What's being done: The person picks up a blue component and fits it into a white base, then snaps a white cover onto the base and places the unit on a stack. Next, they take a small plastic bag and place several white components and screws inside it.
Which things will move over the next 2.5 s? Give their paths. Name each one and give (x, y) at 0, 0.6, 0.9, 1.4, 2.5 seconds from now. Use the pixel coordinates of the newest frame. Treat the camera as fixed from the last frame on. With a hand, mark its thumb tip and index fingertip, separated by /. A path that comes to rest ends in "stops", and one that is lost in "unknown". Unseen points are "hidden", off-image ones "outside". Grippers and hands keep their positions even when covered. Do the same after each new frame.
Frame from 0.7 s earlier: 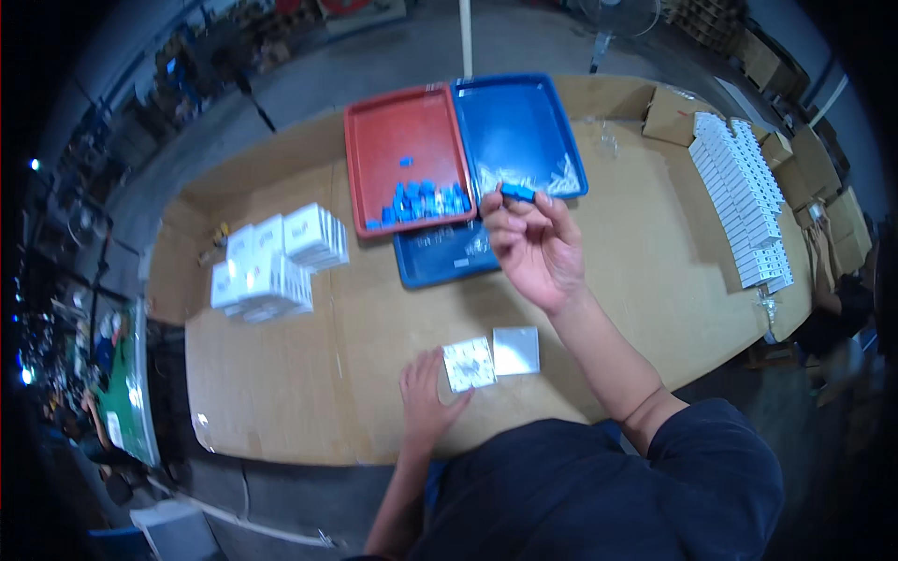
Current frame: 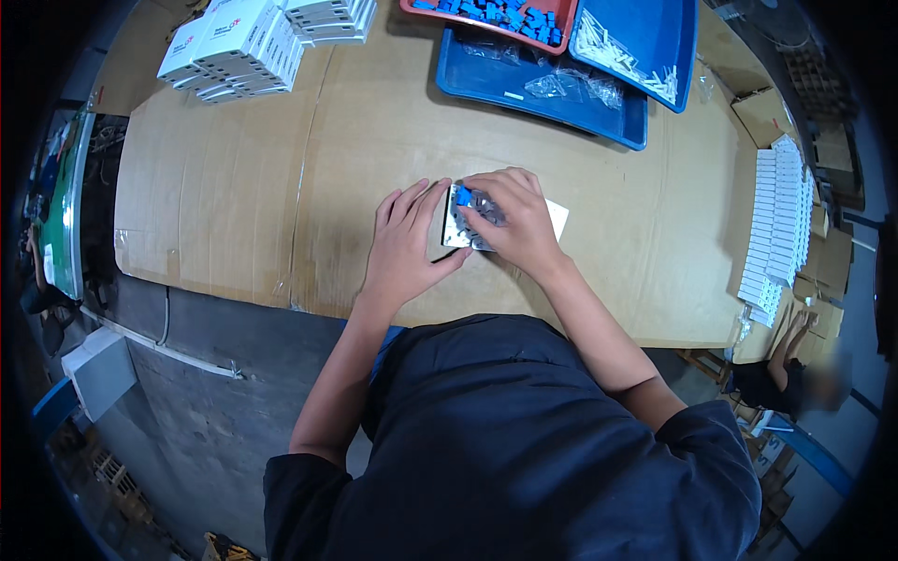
small blue component: (463, 196) (457, 197) (465, 194) (470, 174) (459, 243)
white square base: (473, 219) (468, 216) (472, 217) (468, 203) (433, 230)
white square cover: (553, 220) (553, 220) (553, 220) (538, 222) (615, 175)
left hand: (466, 251)/(447, 183) (466, 248)/(448, 184) (461, 251)/(452, 186) (462, 247)/(443, 183) (400, 201)/(461, 190)
right hand: (469, 211)/(473, 185) (466, 211)/(463, 191) (454, 229)/(467, 194) (540, 249)/(543, 216) (646, 171)/(591, 137)

